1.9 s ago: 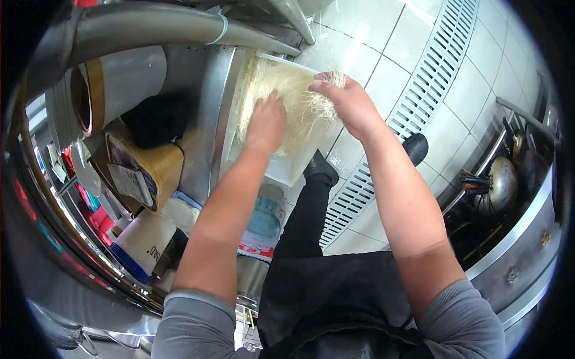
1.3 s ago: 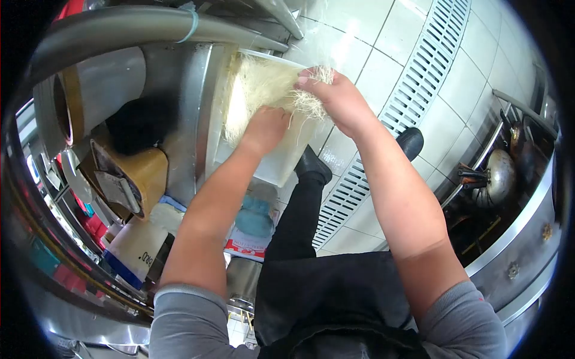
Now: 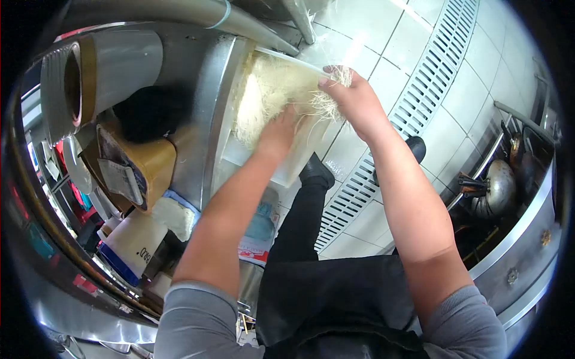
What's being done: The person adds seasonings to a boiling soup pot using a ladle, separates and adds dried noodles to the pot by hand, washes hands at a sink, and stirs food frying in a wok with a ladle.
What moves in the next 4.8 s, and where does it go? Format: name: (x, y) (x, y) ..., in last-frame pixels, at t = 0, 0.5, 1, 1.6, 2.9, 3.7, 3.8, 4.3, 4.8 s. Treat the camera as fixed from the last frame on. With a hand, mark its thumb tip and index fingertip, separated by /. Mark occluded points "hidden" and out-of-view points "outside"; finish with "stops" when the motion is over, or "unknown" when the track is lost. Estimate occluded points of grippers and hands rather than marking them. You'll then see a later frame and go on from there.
bunch of dried white noodles: (331, 93) (333, 95) (285, 119) (340, 132) hidden hidden hidden hidden hidden
translucent plastic noodle bin: (274, 117) (274, 117) (274, 117) (279, 115) (295, 248) hidden hidden hidden hidden
left hand: (292, 128)/(308, 112) (280, 130)/(280, 113) (288, 133)/(264, 98) (255, 126)/(233, 113) (272, 270)/(236, 215) outside unknown
right hand: (324, 82)/(327, 75) (326, 86)/(327, 80) (279, 113)/(278, 101) (342, 125)/(340, 112) unknown

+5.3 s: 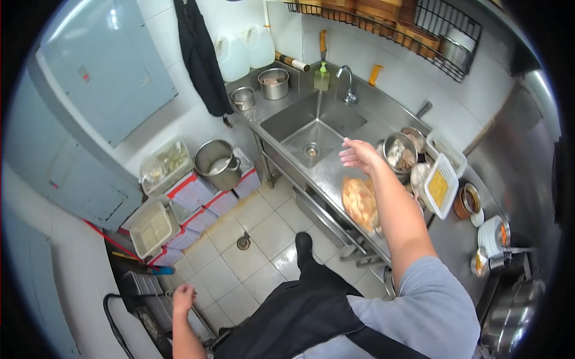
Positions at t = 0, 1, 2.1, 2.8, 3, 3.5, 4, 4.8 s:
left hand: (192, 287)/(193, 288) (312, 113)/(316, 120) (321, 100)/(325, 103) (336, 86)/(342, 87) (334, 109)/(337, 109) (309, 125)/(303, 130) (303, 135)/(305, 136) (388, 303)/(392, 301)
right hand: (345, 138)/(343, 146) (325, 110)/(323, 110) (338, 108)/(337, 110) (337, 93)/(335, 94) (335, 101)/(341, 101) (359, 99)/(358, 106) (345, 158)/(354, 160) outside

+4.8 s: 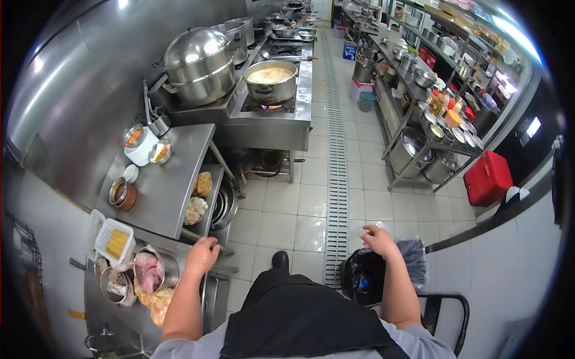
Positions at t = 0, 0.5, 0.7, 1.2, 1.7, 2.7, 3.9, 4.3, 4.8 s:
left hand: (217, 246)/(214, 241) (238, 265)/(235, 269) (239, 230)/(236, 231) (293, 210)/(291, 216) (317, 157)/(319, 163) (359, 207)/(357, 210) (357, 212)/(353, 212) (343, 199)/(345, 203) (328, 143)/(326, 147)
right hand: (360, 236)/(362, 229) (352, 155)/(359, 156) (349, 137)/(355, 136) (311, 64)/(311, 59) (306, 63)/(304, 62) (314, 43)/(305, 44) (307, 43)/(312, 40) (307, 42)/(305, 42) (335, 35)/(331, 33)

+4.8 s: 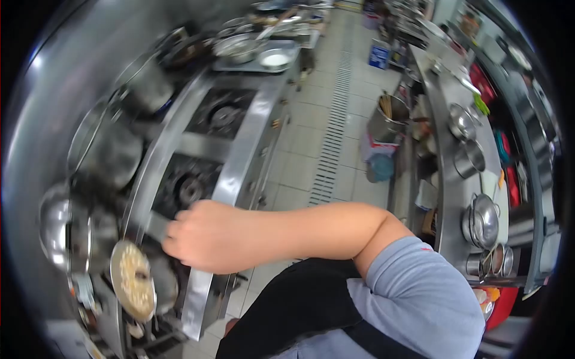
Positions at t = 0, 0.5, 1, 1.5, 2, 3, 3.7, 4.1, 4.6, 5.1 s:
left hand: (245, 324)/(244, 323) (286, 153)/(285, 160) (351, 32)/(349, 38) (350, 10)/(349, 12) outside/(349, 1) outside (353, 7)/(354, 9) (365, 14)/(365, 16) (366, 23)/(365, 24) (365, 25)/(366, 25)
right hand: (197, 256)/(189, 240) (328, 97)/(325, 96) (401, 86)/(401, 89) (378, 33)/(378, 35) (389, 55)/(391, 57) outside outside outside outside outside

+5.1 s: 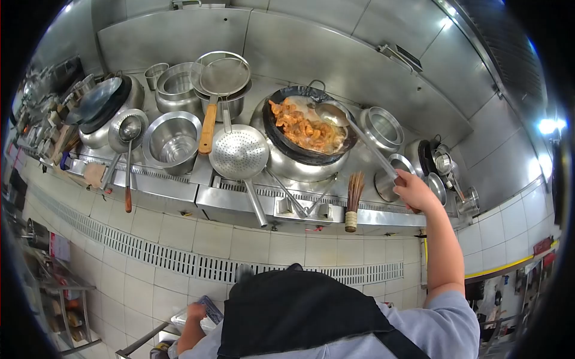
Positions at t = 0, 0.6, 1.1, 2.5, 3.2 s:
long steel wok ladle with wooden grip: (367, 142) (359, 142) (359, 143) (382, 146) (360, 119)
left hand: (206, 310)/(203, 312) (213, 316)/(210, 318) (224, 325)/(221, 324) (218, 318)/(214, 315) (215, 324)/(212, 322)
right hand: (397, 190)/(396, 173) (371, 184)/(374, 172) (376, 175)/(376, 172) (420, 183)/(414, 165) (372, 148)/(373, 139)

